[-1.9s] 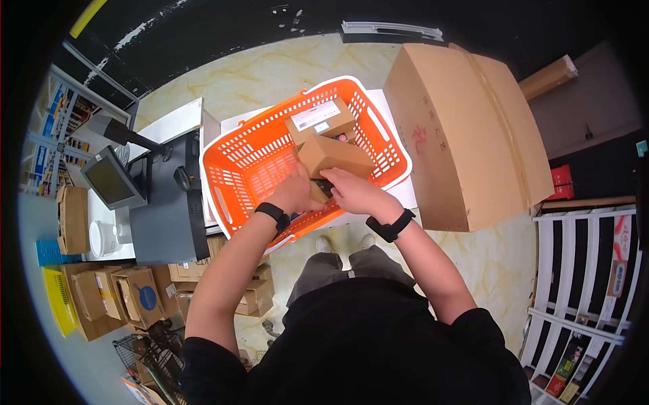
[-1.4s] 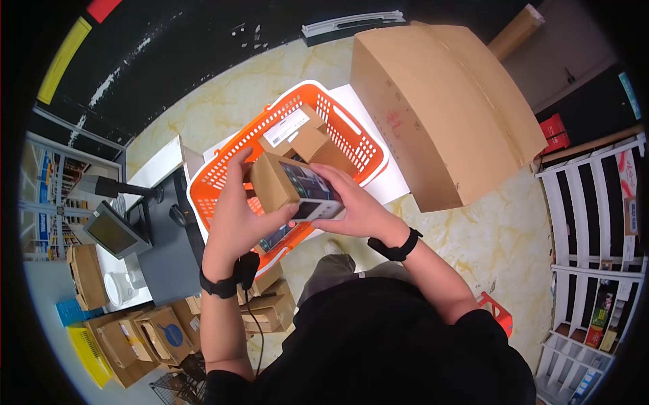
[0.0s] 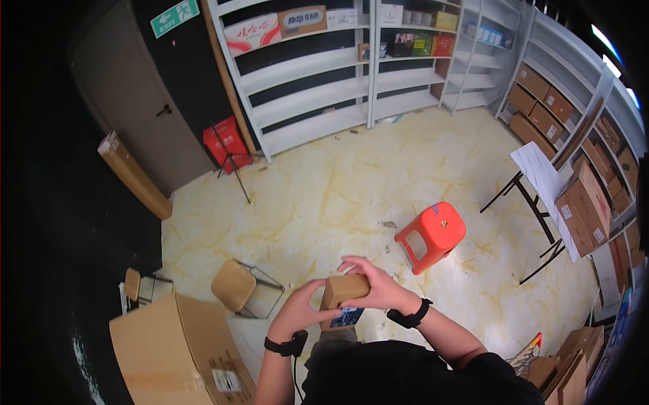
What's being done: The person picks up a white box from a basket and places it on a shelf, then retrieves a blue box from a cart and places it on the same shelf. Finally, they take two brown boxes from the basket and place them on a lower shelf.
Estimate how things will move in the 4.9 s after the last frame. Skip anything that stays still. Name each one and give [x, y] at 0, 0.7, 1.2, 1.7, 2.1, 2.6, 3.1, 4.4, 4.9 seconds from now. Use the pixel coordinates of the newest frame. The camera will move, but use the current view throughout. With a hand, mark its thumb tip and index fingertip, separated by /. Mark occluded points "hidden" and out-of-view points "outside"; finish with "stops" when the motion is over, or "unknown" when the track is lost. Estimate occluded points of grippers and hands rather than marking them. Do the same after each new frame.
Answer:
brown power bank box: [344, 302] [322, 171] [332, 116] [331, 92] [332, 80] [346, 69] [350, 59] [355, 55] [357, 57]
left hand: [337, 311]/[326, 275] [314, 161]/[310, 151] [333, 108]/[328, 103] [320, 72]/[313, 70] [328, 59]/[324, 59] [348, 49]/[344, 48] [354, 44]/[351, 42] [360, 46]/[356, 43] [362, 47]/[357, 45]
right hand: [345, 305]/[343, 259] [330, 162]/[332, 151] [345, 102]/[348, 96] [342, 85]/[342, 82] [341, 75]/[341, 73] [355, 66]/[357, 66] [357, 59]/[358, 61] stops

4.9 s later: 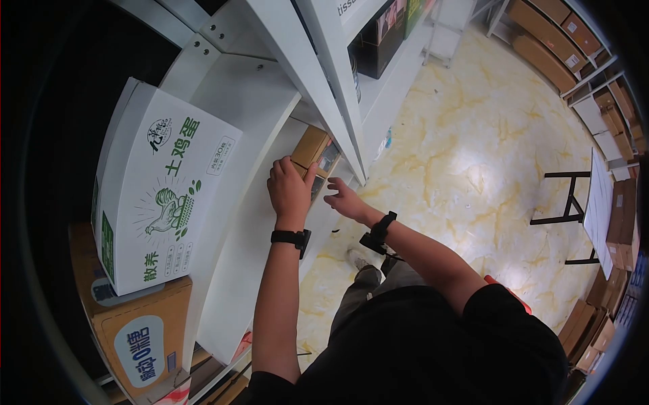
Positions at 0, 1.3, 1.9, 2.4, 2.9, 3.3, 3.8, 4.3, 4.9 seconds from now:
brown power bank box: [307, 177] [306, 181] [307, 181] [304, 177] [295, 184] stops
left hand: [314, 164]/[289, 159] [311, 167]/[285, 162] [312, 166]/[286, 162] [314, 171]/[278, 156] [297, 238]/[277, 224] [317, 313]/[313, 310] [325, 327]/[325, 329] [335, 327]/[331, 328] [455, 347]/[461, 345]
right hand: [325, 198]/[328, 179] [328, 192]/[332, 176] [328, 192]/[333, 177] [331, 191]/[338, 175] [345, 205]/[350, 192] [409, 226]/[411, 223] [421, 249]/[423, 248] [417, 227]/[416, 226] [364, 251]/[366, 247]

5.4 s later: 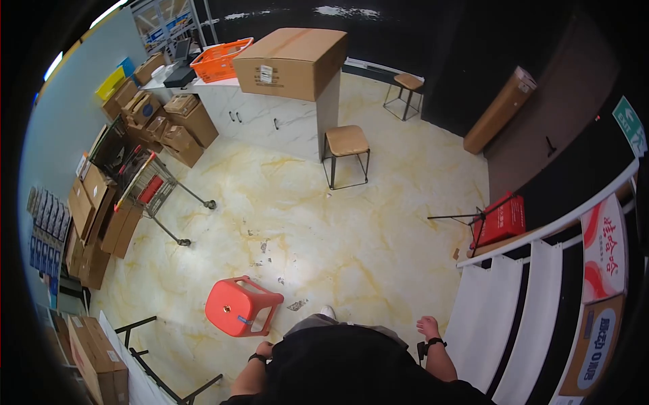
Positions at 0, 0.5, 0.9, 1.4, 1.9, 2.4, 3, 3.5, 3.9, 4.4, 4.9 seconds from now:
brown power bank box: hidden hidden hidden hidden hidden [210, 69] [210, 69] [209, 69] [210, 69] [214, 39] [211, 54]
left hand: [279, 346]/[275, 349] [255, 296]/[255, 300] [240, 270]/[241, 277] [221, 233]/[223, 239] [179, 124]/[179, 125] [192, 66]/[193, 67] [211, 60]/[214, 60] [208, 66]/[210, 68] [207, 63]/[210, 65] [208, 37]/[214, 36] [210, 49]/[219, 48]
right hand: [421, 316]/[420, 317] [385, 270]/[386, 274] [340, 196]/[342, 199] [272, 143]/[274, 145] [214, 85]/[215, 86] [212, 56]/[212, 56] [213, 52]/[216, 54] [214, 59]/[218, 61] [213, 64]/[219, 64] [216, 34]/[226, 32] [204, 52]/[211, 51]

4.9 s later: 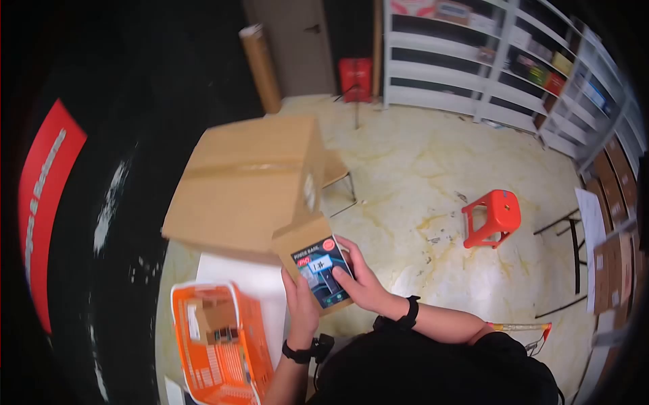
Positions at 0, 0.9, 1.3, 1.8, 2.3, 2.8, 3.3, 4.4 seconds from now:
brown power bank box: [317, 265] [440, 109] [459, 96] [480, 75] [479, 63] [476, 58] [484, 47] [475, 48]
left hand: [301, 275]/[292, 256] [437, 104]/[430, 98] [458, 91]/[453, 88] [480, 70]/[476, 69] [478, 57]/[476, 57] [476, 45]/[475, 43] [487, 45]/[484, 42] [479, 48]/[477, 45]
right hand: [334, 269]/[335, 237] [450, 107]/[458, 99] [467, 93]/[473, 90] [488, 73]/[492, 72] [485, 60]/[487, 59] [482, 56]/[484, 56] [488, 56]/[492, 54] [490, 49]/[490, 46]

